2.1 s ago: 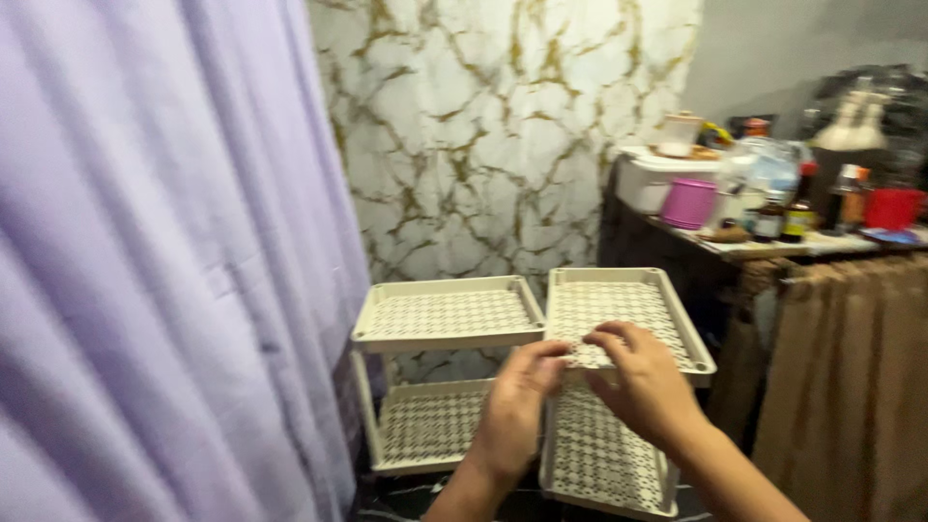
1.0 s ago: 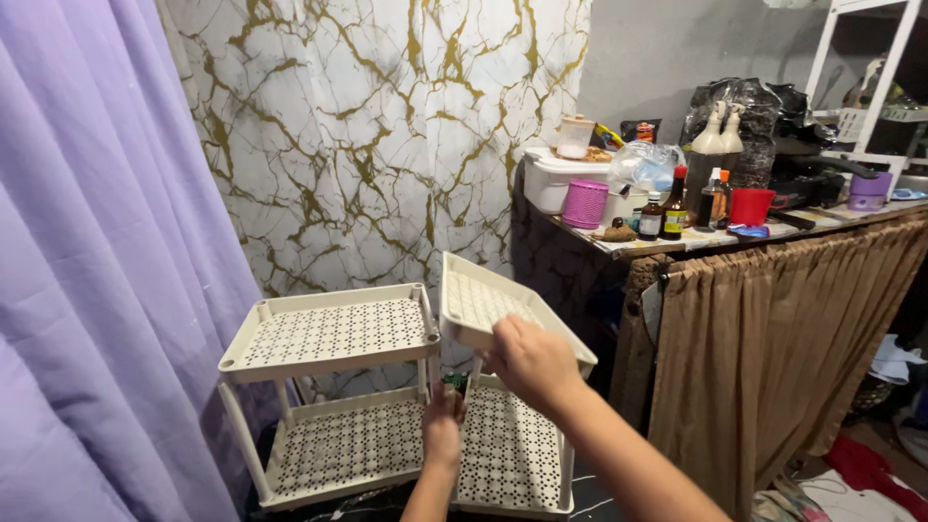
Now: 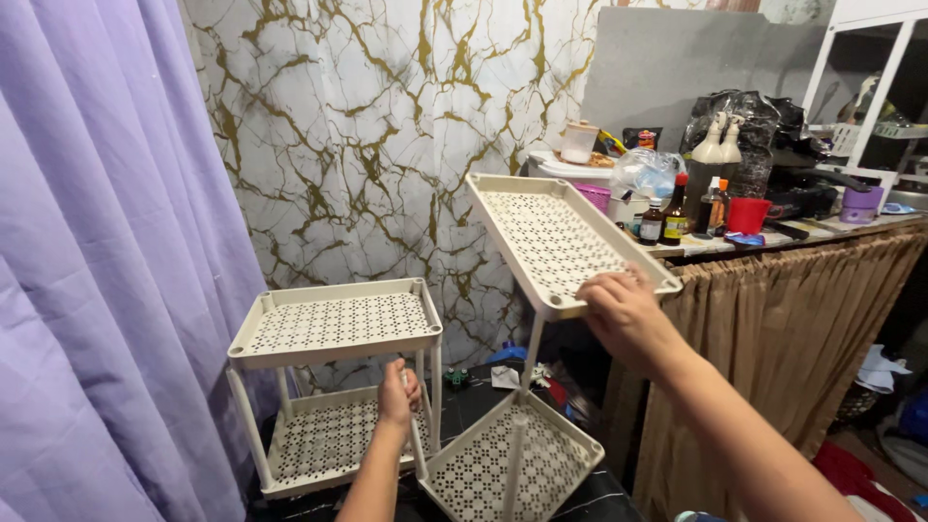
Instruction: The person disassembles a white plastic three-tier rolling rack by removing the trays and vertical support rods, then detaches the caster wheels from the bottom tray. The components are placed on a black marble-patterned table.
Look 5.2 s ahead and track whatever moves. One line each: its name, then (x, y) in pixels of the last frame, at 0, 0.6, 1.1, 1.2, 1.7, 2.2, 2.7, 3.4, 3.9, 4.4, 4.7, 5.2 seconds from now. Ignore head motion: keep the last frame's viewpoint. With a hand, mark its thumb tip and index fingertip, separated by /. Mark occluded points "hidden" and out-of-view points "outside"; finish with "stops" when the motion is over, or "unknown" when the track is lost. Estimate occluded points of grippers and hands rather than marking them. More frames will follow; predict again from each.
white perforated plastic tray: (566, 244) (394, 294) (331, 289) (330, 300) stops
white tray with caster wheels: (510, 464) (506, 461) (506, 461) (506, 461) (506, 461) (514, 480) (505, 446) (488, 414) (488, 415) (491, 416) stops
white support rod: (513, 471) (513, 471) (513, 471) (513, 471) (513, 471) (496, 495) (539, 453) (543, 386) (547, 370) (508, 307) (462, 248) (348, 285)
left hand: (398, 360)/(404, 390) (302, 334)/(269, 317) (271, 339)/(224, 331) (281, 338)/(234, 330) (296, 341)/(250, 321) outside/(448, 480) (509, 509)/(480, 483) (498, 470)/(497, 469) (495, 471)/(496, 473) (500, 470)/(499, 475) (501, 465)/(503, 469) (504, 464)/(504, 468)
right hand: (585, 315)/(583, 301) (494, 339)/(480, 331) (423, 282)/(413, 282) (429, 293)/(416, 288) (497, 324)/(477, 324) (506, 455)/(492, 447) (532, 407)/(530, 429) (535, 362)/(538, 366) (543, 330)/(542, 354) (523, 269)/(515, 269) (502, 245)/(517, 231) (402, 267)/(411, 261)

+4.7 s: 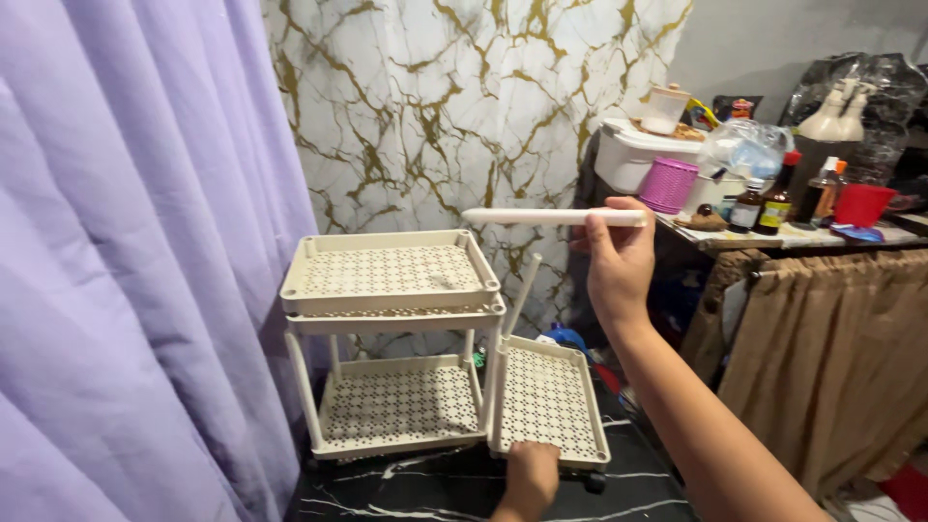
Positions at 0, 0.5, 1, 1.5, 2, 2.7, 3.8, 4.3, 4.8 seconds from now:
white tray with caster wheels: (548, 402) (541, 407) (546, 405) (549, 405) (559, 403) (557, 400) (558, 390) stops
white support rod: (554, 218) (408, 252) (396, 282) (404, 286) stops
white support rod: (499, 399) (499, 399) (499, 399) (499, 399) (513, 411) (518, 400) (527, 392) stops
left hand: (552, 453)/(554, 457) (556, 452)/(556, 456) (558, 457)/(557, 459) (556, 461)/(555, 462) (576, 452)/(567, 442) (576, 460)/(570, 455) (530, 447)/(509, 423) stops
right hand: (594, 217)/(611, 202) (466, 237)/(476, 231) (464, 277)/(470, 270) (533, 276)/(533, 272) (502, 381)/(501, 377) (508, 353)/(510, 382) (515, 359)/(513, 377) (513, 359)/(512, 383) (519, 353)/(519, 381)

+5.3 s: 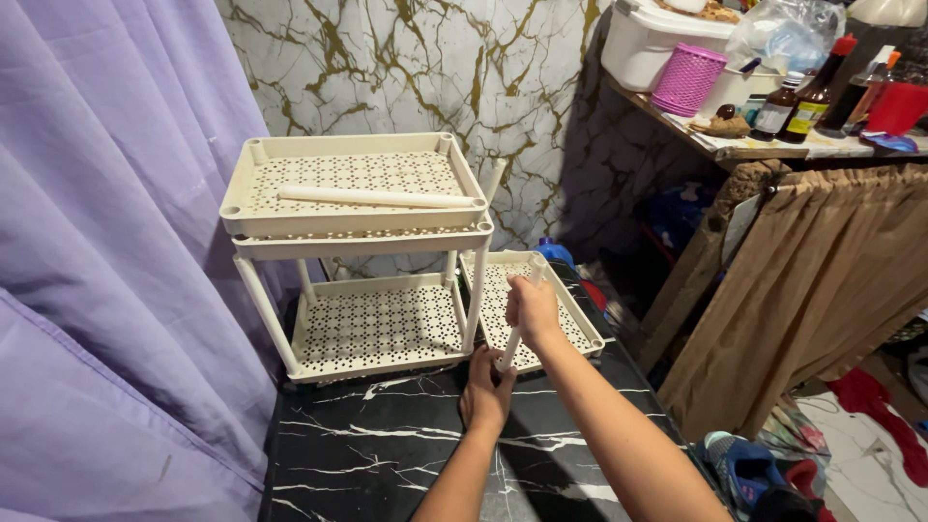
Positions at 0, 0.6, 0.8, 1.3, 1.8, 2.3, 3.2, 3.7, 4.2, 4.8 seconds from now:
white tray with caster wheels: (532, 309) (527, 314) (527, 313) (540, 314) (537, 319) (541, 320) (539, 327) (567, 330) (573, 322) (574, 336)
white support rod: (522, 316) (524, 315) (527, 313) (525, 319) (546, 255) (490, 134) (381, 181) stops
left hand: (513, 369)/(498, 353) (513, 371)/(497, 350) (515, 370)/(499, 353) (513, 371)/(498, 353) (514, 370)/(501, 349) (513, 373)/(501, 352) (518, 378)/(505, 357) (524, 404)/(532, 388) (511, 384)/(506, 358) (516, 375)/(496, 353)
right hand: (513, 277)/(515, 296) (512, 282)/(532, 301) (518, 282)/(539, 300) (527, 298)/(531, 295) (553, 235)/(545, 229) (550, 128)/(595, 98) (535, 180)/(535, 177) (523, 354)/(526, 341) (570, 357)/(564, 340) (603, 376)/(598, 363)

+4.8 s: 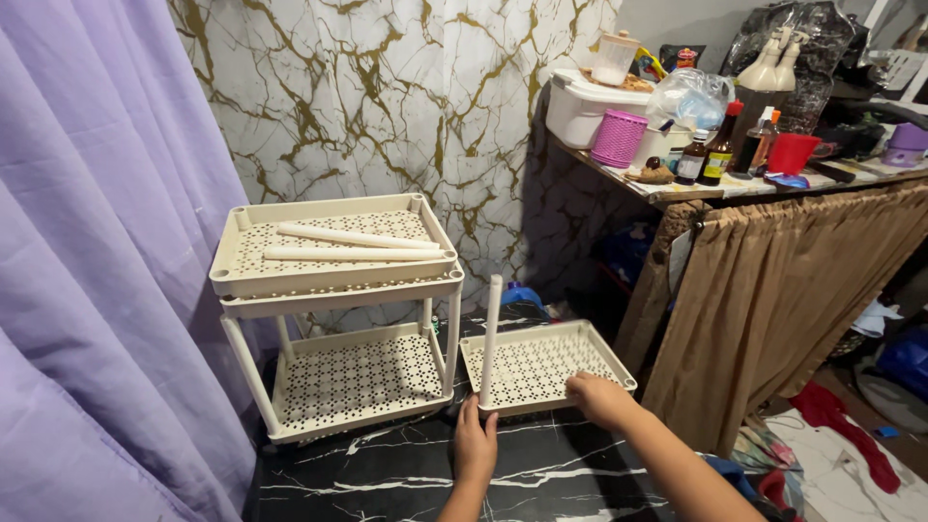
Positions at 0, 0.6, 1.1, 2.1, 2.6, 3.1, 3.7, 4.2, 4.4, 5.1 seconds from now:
white perforated plastic tray: (334, 242) (334, 242) (334, 242) (334, 242) (334, 242) (334, 242) (334, 242) (334, 242) (334, 246) (455, 182)
white tray with caster wheels: (545, 368) (539, 364) (524, 368) (520, 368) (516, 374) (529, 370) (543, 389) (544, 439) stops
white support rod: (490, 339) (486, 341) (505, 239) (379, 221) (359, 249) (548, 386) stops
left hand: (495, 412)/(474, 392) (492, 413)/(475, 393) (495, 412)/(478, 392) (494, 414)/(478, 395) (494, 417)/(480, 401) (495, 418)/(487, 401) (492, 437)/(479, 417) (333, 322)/(336, 326) (212, 285)/(175, 270) (352, 242)/(343, 238)
right hand: (576, 405)/(570, 392) (478, 319)/(477, 333) (498, 228)/(493, 226) (409, 208)/(428, 198) (439, 218)/(448, 217) (497, 261)/(500, 260) (550, 329)/(550, 316) (488, 266)/(485, 249) (466, 247)/(466, 237) (581, 210)/(575, 187)

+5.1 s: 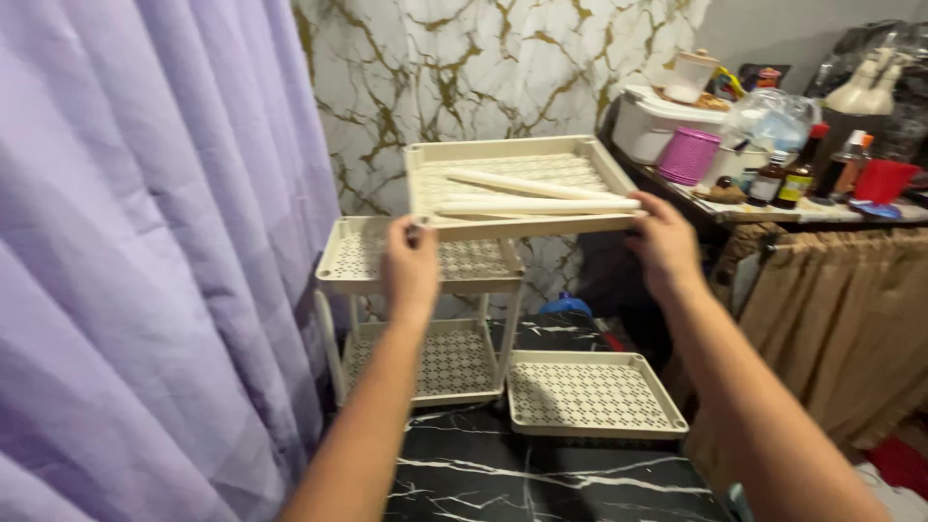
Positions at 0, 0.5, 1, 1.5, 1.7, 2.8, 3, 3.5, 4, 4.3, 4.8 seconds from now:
white perforated plastic tray: (522, 186) (635, 302) (593, 370) (589, 376) (582, 384) stops
white two-tier rolling rack: (420, 307) (420, 307) (420, 307) (420, 307) (420, 307) (416, 311) (416, 312) (420, 312) (419, 311) (418, 312) (386, 319)
left hand: (429, 232)/(420, 228) (554, 341)/(544, 335) (521, 394)/(509, 388) (498, 399)/(488, 386) (399, 359)/(387, 348) (341, 311)/(357, 319) (333, 310)/(358, 326) (342, 311)/(362, 320) (339, 303)/(358, 314) (335, 294)/(341, 299) (434, 339)/(439, 331)
right hand: (637, 219)/(633, 198) (733, 334)/(731, 322) (670, 402)/(668, 388) (651, 399)/(655, 392) (628, 379)/(636, 366) (405, 318)/(389, 287) (417, 303)/(404, 288) (405, 302)/(410, 291) (504, 279)/(514, 270) (520, 308)/(512, 282) (449, 337)/(440, 310)

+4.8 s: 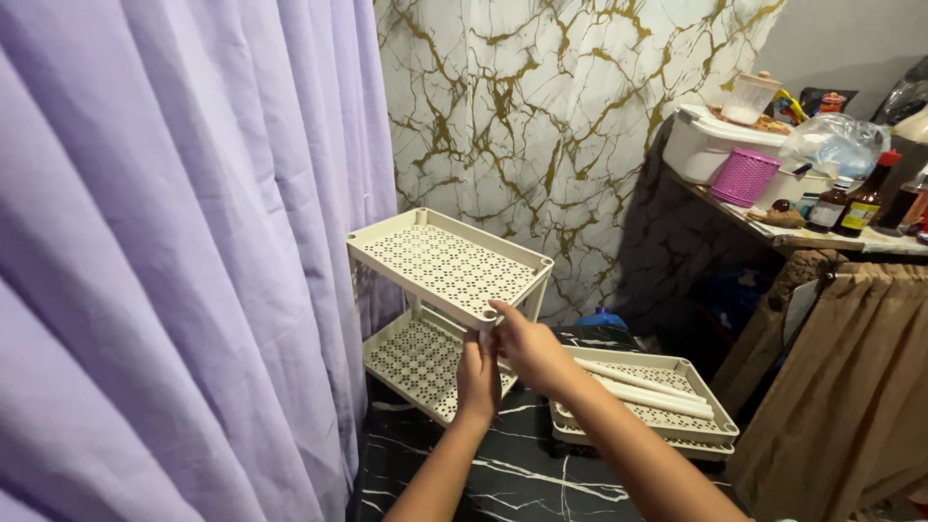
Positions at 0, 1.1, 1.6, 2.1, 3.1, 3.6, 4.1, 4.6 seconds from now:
white two-tier rolling rack: (442, 312) (481, 317) (485, 316) (489, 313) (471, 304) (460, 307) (456, 309) (467, 309)
left hand: (488, 334)/(490, 327) (434, 316)/(445, 317) (437, 315)/(446, 329) (428, 319)/(446, 326) (416, 289)/(417, 294) (511, 324)/(502, 316) (503, 322)/(502, 308) (499, 321)/(499, 315)
right hand: (503, 333)/(495, 307) (482, 322)/(493, 310) (484, 319)/(496, 303) (502, 316)/(515, 294) (534, 307)/(531, 297) (519, 310)/(511, 296) (515, 323)/(501, 302) (507, 324)/(499, 307)

